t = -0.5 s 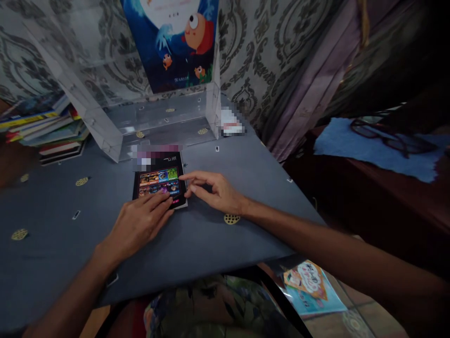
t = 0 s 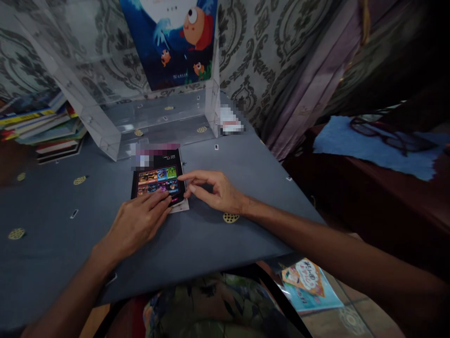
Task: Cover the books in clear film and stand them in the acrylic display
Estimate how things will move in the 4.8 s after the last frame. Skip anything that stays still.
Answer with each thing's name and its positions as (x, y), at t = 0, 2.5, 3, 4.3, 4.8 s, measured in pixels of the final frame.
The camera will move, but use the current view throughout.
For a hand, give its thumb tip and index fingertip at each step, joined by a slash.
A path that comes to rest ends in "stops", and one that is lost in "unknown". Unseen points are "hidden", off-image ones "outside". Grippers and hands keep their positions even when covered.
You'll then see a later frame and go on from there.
pink and purple paperback book: (158, 178) (150, 187) (155, 184) (166, 208) (187, 221)
left hand: (168, 208)/(172, 199) (181, 200)/(205, 196) (174, 170)/(177, 157) (185, 189)/(189, 172) (201, 225)/(212, 203)
right hand: (189, 187)/(176, 181) (186, 202)/(179, 205) (184, 208)/(178, 212) (202, 246)/(181, 233) unknown

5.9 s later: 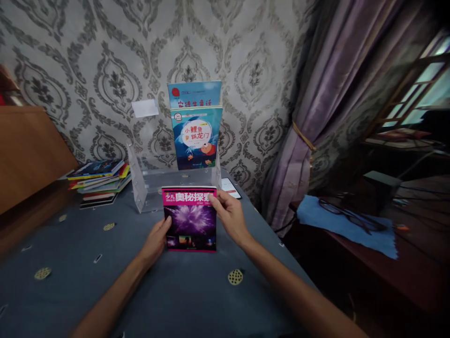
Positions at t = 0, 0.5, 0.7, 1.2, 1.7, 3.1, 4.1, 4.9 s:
pink and purple paperback book: (190, 220) (182, 236) (170, 242) (168, 237) (170, 235) (172, 234) (172, 241) (183, 235)
left hand: (173, 214)/(183, 214) (170, 210)/(175, 216) (170, 216)/(172, 218) (195, 237)/(190, 230) (196, 235)/(192, 234) (196, 235)/(194, 234) (175, 224)/(173, 220) (208, 267)/(202, 244)
right hand: (208, 195)/(212, 205) (201, 205)/(204, 206) (199, 216)/(199, 211) (198, 223)/(197, 217) (206, 217)/(203, 215) (210, 213)/(205, 212) (202, 232)/(200, 229) (199, 218)/(196, 211)

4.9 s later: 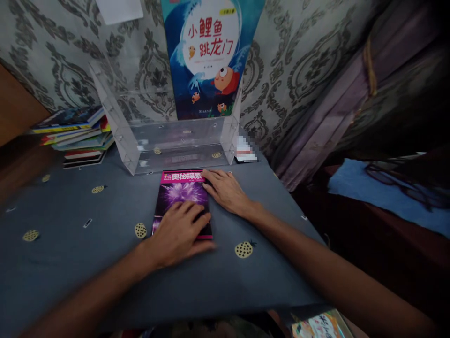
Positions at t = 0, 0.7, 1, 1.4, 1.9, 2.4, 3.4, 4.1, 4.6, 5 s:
left hand: (213, 240)/(207, 214) (211, 232)/(208, 221) (210, 232)/(208, 222) (207, 228)/(208, 223) (208, 231)/(209, 224) (204, 230)/(205, 225) (212, 192)/(209, 175) (159, 186)/(166, 177) (156, 187)/(164, 172) (155, 186)/(159, 172)
right hand: (204, 183)/(201, 175) (206, 192)/(199, 185) (213, 204)/(203, 207) (216, 206)/(207, 215) (214, 210)/(208, 218) (209, 228)/(201, 224) (209, 250)/(206, 255) (194, 211)/(190, 203) (191, 187)/(193, 174) (192, 188)/(194, 175)

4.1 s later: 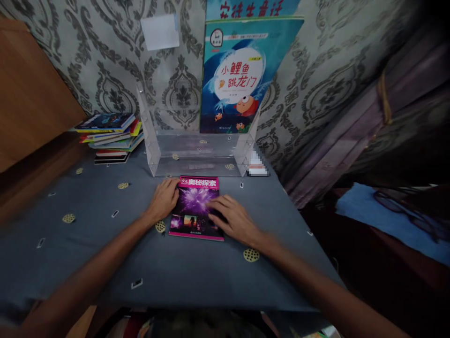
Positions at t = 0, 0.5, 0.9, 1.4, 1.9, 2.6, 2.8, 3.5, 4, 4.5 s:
pink and purple paperback book: (198, 207) (199, 207) (198, 205) (200, 204) (201, 207) (210, 194) (210, 185) (213, 182) stops
left hand: (178, 189)/(184, 182) (175, 190)/(183, 177) (175, 188)/(179, 177) (177, 187)/(179, 178) (186, 191)/(186, 189) (191, 170)/(196, 172) (189, 167)/(194, 164) (206, 184)/(194, 169) (207, 185)/(196, 172) (201, 181)/(195, 170)
right hand: (209, 214)/(205, 207) (206, 193)/(208, 181) (206, 194)/(209, 182) (207, 195)/(208, 183) (212, 190)/(216, 176) (236, 176)/(226, 169) (236, 175)/(229, 162) (234, 181)/(230, 179) (234, 181)/(230, 180) (232, 181)/(229, 175)

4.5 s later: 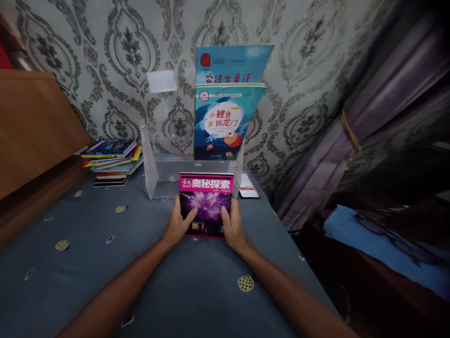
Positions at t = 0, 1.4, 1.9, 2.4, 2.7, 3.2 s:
left hand: (195, 206)/(190, 194) (182, 201)/(181, 192) (184, 201)/(183, 193) stops

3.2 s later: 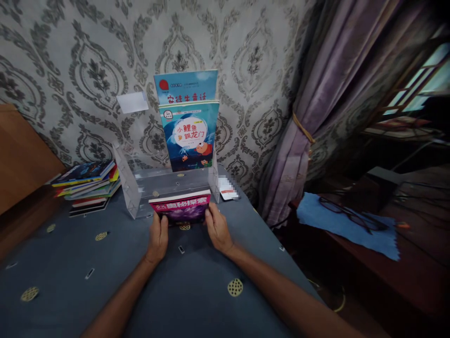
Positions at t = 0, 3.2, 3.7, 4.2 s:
pink and purple paperback book: (181, 209) (193, 158) (193, 160) (193, 162)
right hand: (206, 210)/(200, 211) (216, 157)/(208, 152) (214, 158)/(207, 153) (211, 161)/(204, 156)

